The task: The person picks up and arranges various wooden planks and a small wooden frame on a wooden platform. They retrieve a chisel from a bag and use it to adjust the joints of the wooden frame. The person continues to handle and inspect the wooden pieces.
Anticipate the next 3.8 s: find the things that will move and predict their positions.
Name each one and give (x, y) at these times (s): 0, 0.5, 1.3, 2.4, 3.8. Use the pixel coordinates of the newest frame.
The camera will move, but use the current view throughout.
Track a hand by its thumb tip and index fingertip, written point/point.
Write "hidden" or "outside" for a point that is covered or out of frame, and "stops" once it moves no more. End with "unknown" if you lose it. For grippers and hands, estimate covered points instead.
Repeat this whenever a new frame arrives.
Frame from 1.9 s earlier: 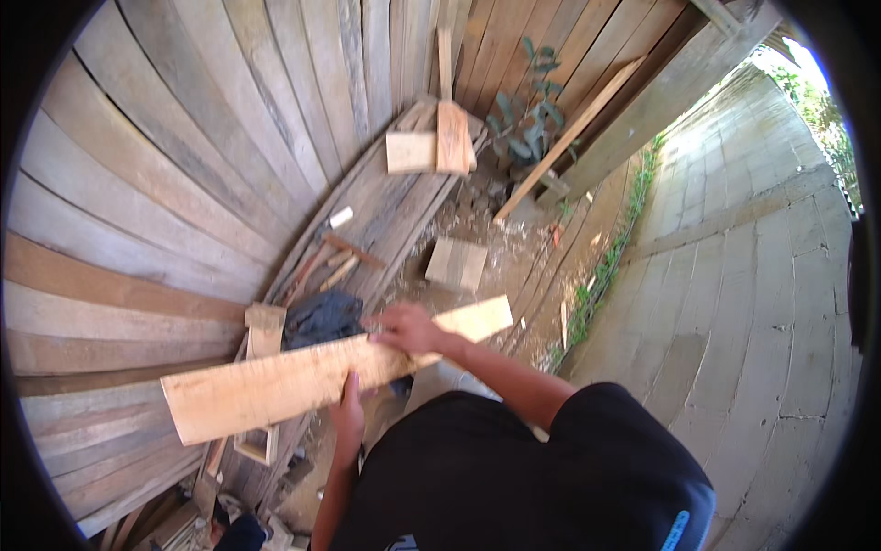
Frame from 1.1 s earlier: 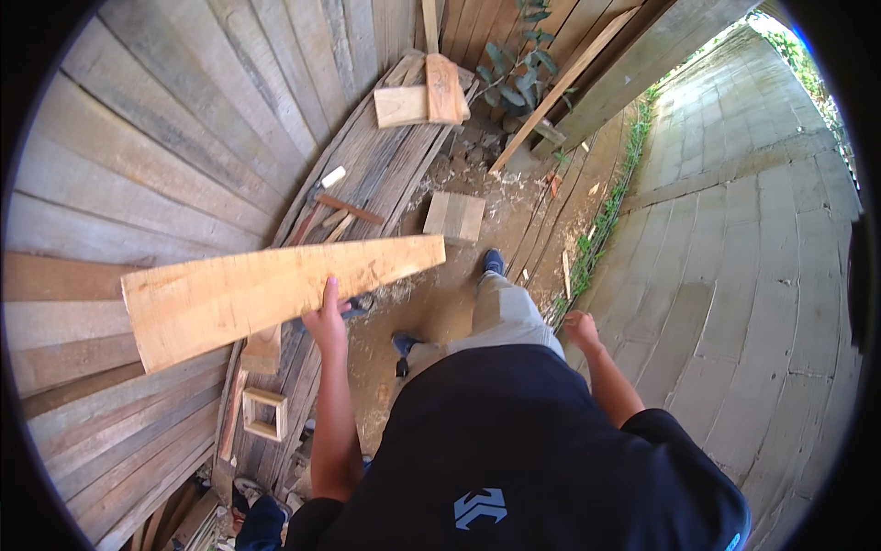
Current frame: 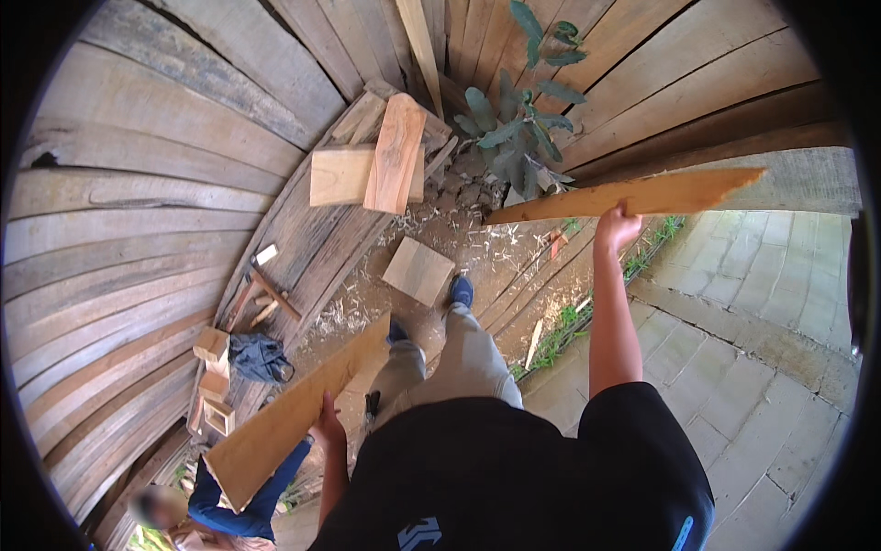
long pale plank with square ends: (314, 393) (286, 362) (269, 356) (290, 322) (243, 413)
long plank with jagged end: (626, 197) (602, 255) (519, 240) (598, 180) (376, 505)
left hand: (326, 398)/(320, 394) (304, 370)/(299, 365) (283, 365)/(279, 362) (319, 343)/(315, 348) (277, 422)/(267, 415)
right hand: (622, 201)/(624, 203) (643, 233)/(645, 227) (567, 201)/(566, 197) (614, 170)/(616, 164) (247, 437)/(204, 390)

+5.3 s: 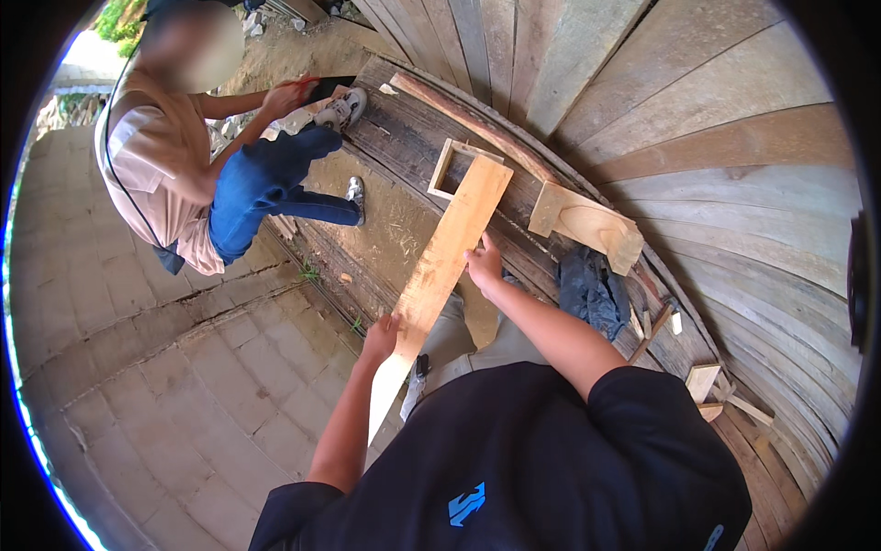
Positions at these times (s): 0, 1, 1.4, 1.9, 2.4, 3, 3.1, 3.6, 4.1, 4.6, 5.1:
long pale plank with square ends: (429, 287) (428, 274) (416, 263) (410, 251) (411, 226) (470, 254) (487, 262) (538, 332) (579, 385) (634, 357) (658, 329)
left hand: (397, 318)/(391, 323) (398, 312)/(392, 315) (381, 304)/(378, 315) (362, 298)/(359, 311) (355, 265)/(356, 276) (401, 251)/(398, 263) (417, 253)/(412, 264) (495, 308)/(480, 295) (537, 381)/(564, 329) (600, 352)/(627, 316) (618, 326)/(646, 298)
right hand: (465, 252)/(481, 230) (458, 246)/(475, 223) (446, 243)/(456, 217) (479, 260)/(476, 246) (507, 264)/(500, 243) (533, 405)/(538, 394) (527, 424)/(534, 413) (530, 424)/(540, 412) (536, 453)/(543, 446) (537, 475)/(544, 468) (558, 479)/(567, 471)

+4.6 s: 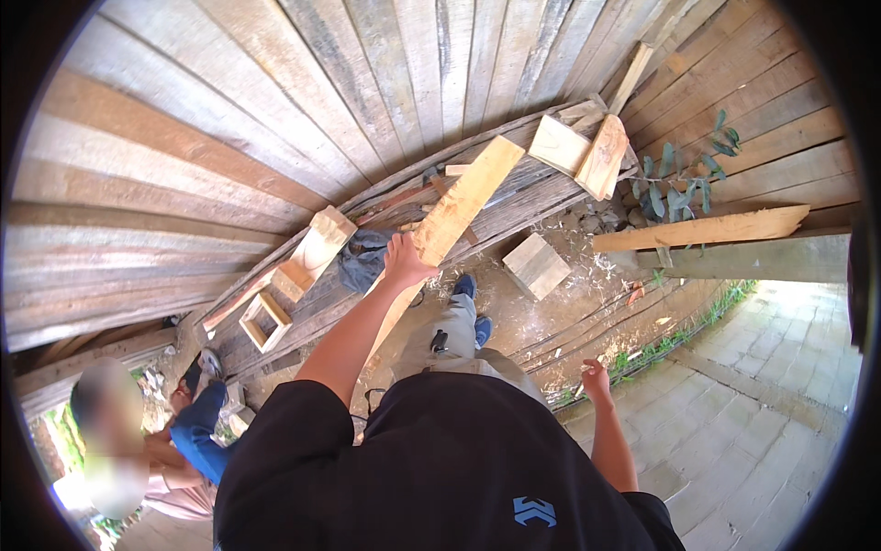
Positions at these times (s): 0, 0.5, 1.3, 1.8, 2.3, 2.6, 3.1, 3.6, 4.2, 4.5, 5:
long pale plank with square ends: (429, 245) (440, 201) (442, 194) stops
short reddish board: (602, 157) (602, 157) (602, 157) (605, 152) (619, 158) (591, 164) (509, 175) (501, 158) stops
short wide pale board: (567, 149) (567, 149) (567, 149) (567, 149) (567, 149) (567, 149) (567, 149) (567, 149) (569, 166) (576, 159) (589, 161)
left hand: (433, 273)/(409, 235) (439, 239)/(421, 202) (389, 343)/(385, 333) (429, 314)/(426, 307) (426, 306)/(423, 300) (441, 295)/(436, 286) (470, 236)/(467, 235) (433, 317)/(428, 310) (414, 354)/(409, 349) (409, 330)/(406, 324) (428, 299)/(425, 292)
right hand: (585, 372)/(585, 361) (591, 355)/(590, 340) (552, 170)/(567, 159) (571, 185)/(613, 189) (613, 192)/(630, 197) (589, 204)/(586, 200) (498, 238)/(503, 220) (496, 213)/(517, 187) (600, 187)/(605, 203) (604, 182)/(605, 185) (613, 202)/(613, 195)

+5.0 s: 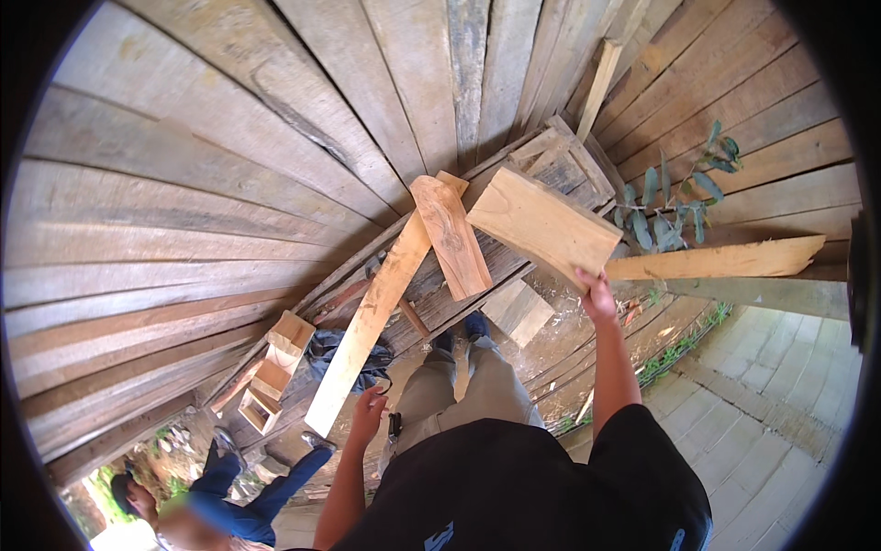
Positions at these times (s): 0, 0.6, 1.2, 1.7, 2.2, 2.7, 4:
short wide pale board: (545, 227) (374, 296) (332, 392) (382, 416) (373, 410) (501, 349) (521, 203)
small square wooden frame: (259, 409) (259, 409) (259, 409) (264, 410) (270, 427) (291, 432) (375, 417)
left hand: (385, 398)/(383, 388) (368, 412)/(371, 405) (302, 426)/(309, 429) (286, 408)/(295, 409) (292, 430)/(296, 428) (304, 432)/(313, 422) (360, 420)/(338, 407)
right hand: (579, 270)/(582, 254) (456, 293)/(443, 280) (375, 403)/(374, 377) (433, 452)/(446, 427) (425, 438)/(436, 418) (539, 381)/(544, 369) (512, 274)/(516, 267)

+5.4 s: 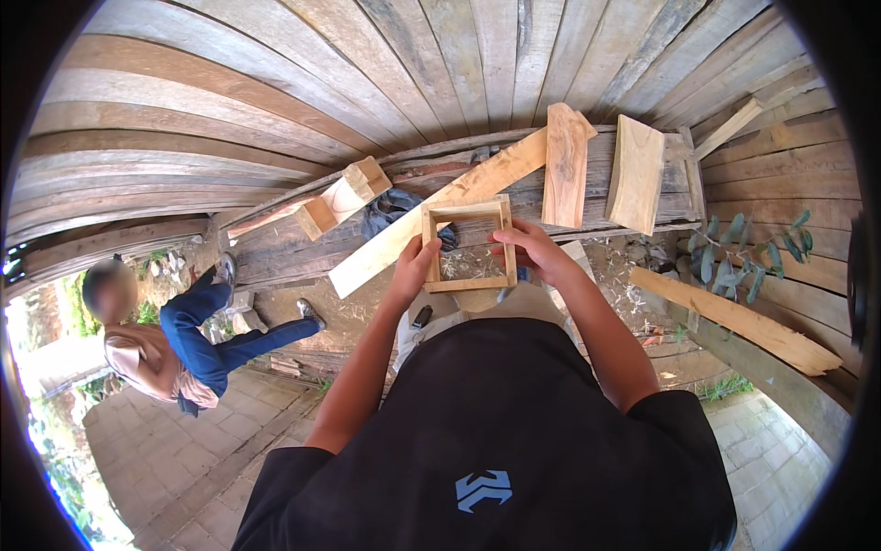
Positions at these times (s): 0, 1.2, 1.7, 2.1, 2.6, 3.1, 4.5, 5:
long pale plank with square ends: (447, 201) (447, 201) (447, 201) (447, 201) (447, 201) (442, 224) (436, 198) (564, 173)
small square wooden frame: (468, 245) (475, 254) (483, 252) (459, 264) (318, 292) (300, 262) (288, 247) (288, 247)
left hand: (436, 240)/(438, 246) (439, 235)/(450, 245) (453, 243)/(458, 255) (432, 275)/(438, 278) (318, 307)/(330, 309) (303, 274)/(311, 278) (383, 297)/(386, 292) (425, 271)/(398, 264)
right hand: (498, 232)/(494, 228) (512, 222)/(505, 236) (518, 224)/(512, 230) (509, 229)/(499, 235) (509, 235)/(509, 237) (471, 231)/(437, 200) (481, 209)/(443, 156) (592, 184)/(571, 145)

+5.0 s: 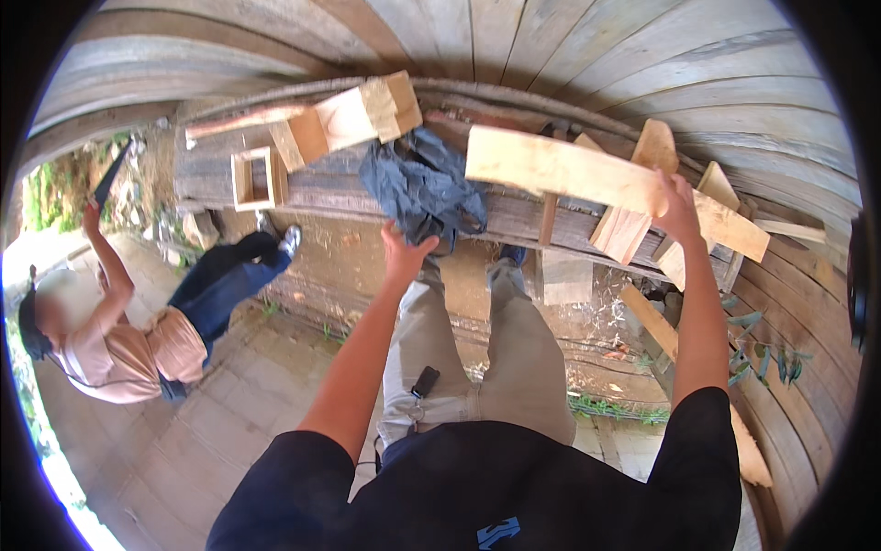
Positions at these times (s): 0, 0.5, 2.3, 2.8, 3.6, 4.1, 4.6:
black plastic bag: (423, 186) (427, 190) (380, 217) (388, 225) (376, 205) (378, 179) (387, 179)
left hand: (428, 238)/(395, 217) (389, 245)/(392, 245) (337, 232)/(337, 214) (326, 235)/(340, 237) (350, 203)/(340, 199) (331, 168)/(335, 169) (319, 176)/(322, 174)
right hand: (658, 219)/(659, 168) (518, 220)/(521, 188) (389, 171)/(430, 123) (386, 141)/(411, 102) (395, 179)/(390, 156) (367, 210)/(354, 206) (403, 181)/(398, 168)

